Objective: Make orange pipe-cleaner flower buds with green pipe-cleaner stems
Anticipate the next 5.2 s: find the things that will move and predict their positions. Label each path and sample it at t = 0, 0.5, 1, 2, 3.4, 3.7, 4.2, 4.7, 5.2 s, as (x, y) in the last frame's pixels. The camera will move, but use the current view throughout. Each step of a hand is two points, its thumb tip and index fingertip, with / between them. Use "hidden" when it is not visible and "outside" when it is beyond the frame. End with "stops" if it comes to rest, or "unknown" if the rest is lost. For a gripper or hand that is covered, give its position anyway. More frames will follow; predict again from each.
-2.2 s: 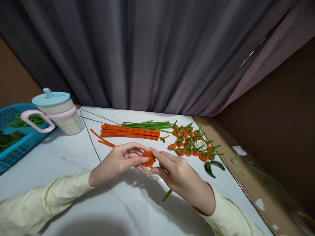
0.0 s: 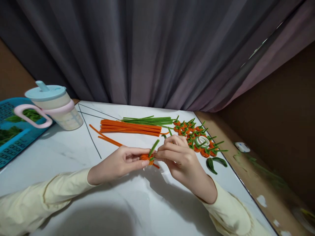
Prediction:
orange pipe-cleaner bud with long green stem: (147, 158) (148, 145) (145, 145) (150, 152) (151, 155) (153, 155) (151, 155) (153, 156) (155, 151)
left hand: (150, 163)/(158, 153) (150, 152)/(151, 139) (146, 146)/(151, 141) (148, 151)/(154, 146) (144, 163)/(158, 153) (146, 164)/(157, 154) (150, 162)/(158, 144) (143, 162)/(157, 152) (143, 159)/(158, 148)
right hand: (159, 153)/(153, 159) (158, 149)/(152, 153) (151, 154)/(148, 155) (158, 148)/(155, 154) (152, 156)/(159, 166) (150, 161)/(160, 167) (152, 157)/(158, 161) (155, 157)/(156, 164) (155, 154)/(155, 161)

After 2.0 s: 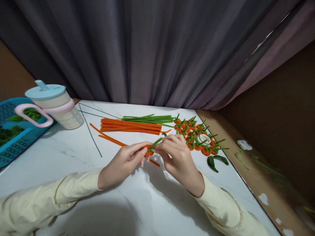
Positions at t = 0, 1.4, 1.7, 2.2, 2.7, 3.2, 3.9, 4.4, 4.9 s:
orange pipe-cleaner bud with long green stem: (149, 151) (150, 153) (152, 154) (150, 153) (152, 154) (154, 149) (151, 153) (149, 151) (143, 160)
left hand: (147, 150)/(153, 144) (144, 161)/(157, 152) (145, 162)/(156, 153) (149, 160)/(157, 143) (143, 161)/(156, 150) (142, 157)/(157, 147) (149, 160)/(161, 144) (146, 155)/(156, 143) (150, 154)/(147, 164)
right hand: (157, 147)/(154, 152) (151, 155)/(158, 164) (149, 159)/(159, 166) (151, 156)/(157, 159) (154, 155)/(156, 162) (155, 153)/(154, 160) (156, 153)/(155, 159) (155, 156)/(151, 161) (147, 166)/(147, 165)

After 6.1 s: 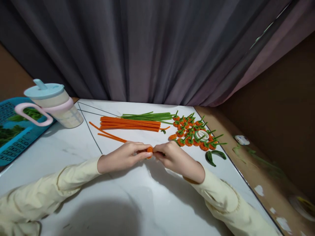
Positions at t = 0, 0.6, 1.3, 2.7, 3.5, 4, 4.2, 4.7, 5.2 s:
orange pipe-cleaner bud with long green stem: (150, 151) (149, 163) (152, 163) (154, 163) (152, 165) (151, 167) stops
left hand: (152, 154)/(151, 160) (153, 154)/(150, 163) (154, 161)/(148, 163) (148, 166)/(152, 165) (147, 166)/(150, 169) (147, 169)/(148, 172) (147, 167)/(147, 171) (147, 175)/(153, 166) (148, 172)/(152, 172)
right hand: (156, 155)/(154, 162) (155, 164)/(152, 158) (154, 168)/(152, 161) (157, 167)/(156, 165) (160, 166)/(155, 165) (161, 170)/(154, 171) stops

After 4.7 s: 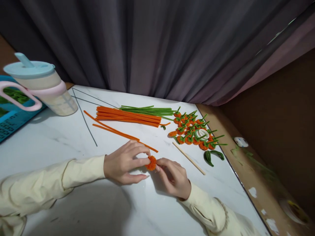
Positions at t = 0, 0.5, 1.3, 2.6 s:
orange pipe-cleaner bud with long green stem: (151, 163) (150, 164) (149, 170) (147, 168)
left hand: (145, 172)/(151, 163) (146, 169)/(150, 168) (148, 178)/(147, 170) (140, 168)/(141, 160)
right hand: (159, 168)/(155, 167) (158, 169)/(154, 169) (154, 176)/(150, 176) (152, 165)/(152, 160)

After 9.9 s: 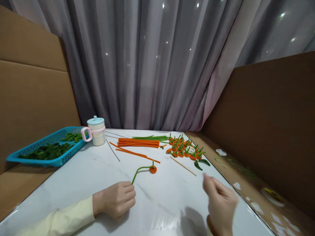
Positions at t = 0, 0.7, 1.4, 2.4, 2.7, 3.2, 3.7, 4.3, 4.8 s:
left hand: (133, 204)/(126, 210) (138, 222)/(134, 221) (130, 211)/(125, 216) stops
right hand: (203, 175)/(212, 195) (138, 219)/(135, 216) (136, 217)/(134, 219) (136, 215)/(135, 218) stops

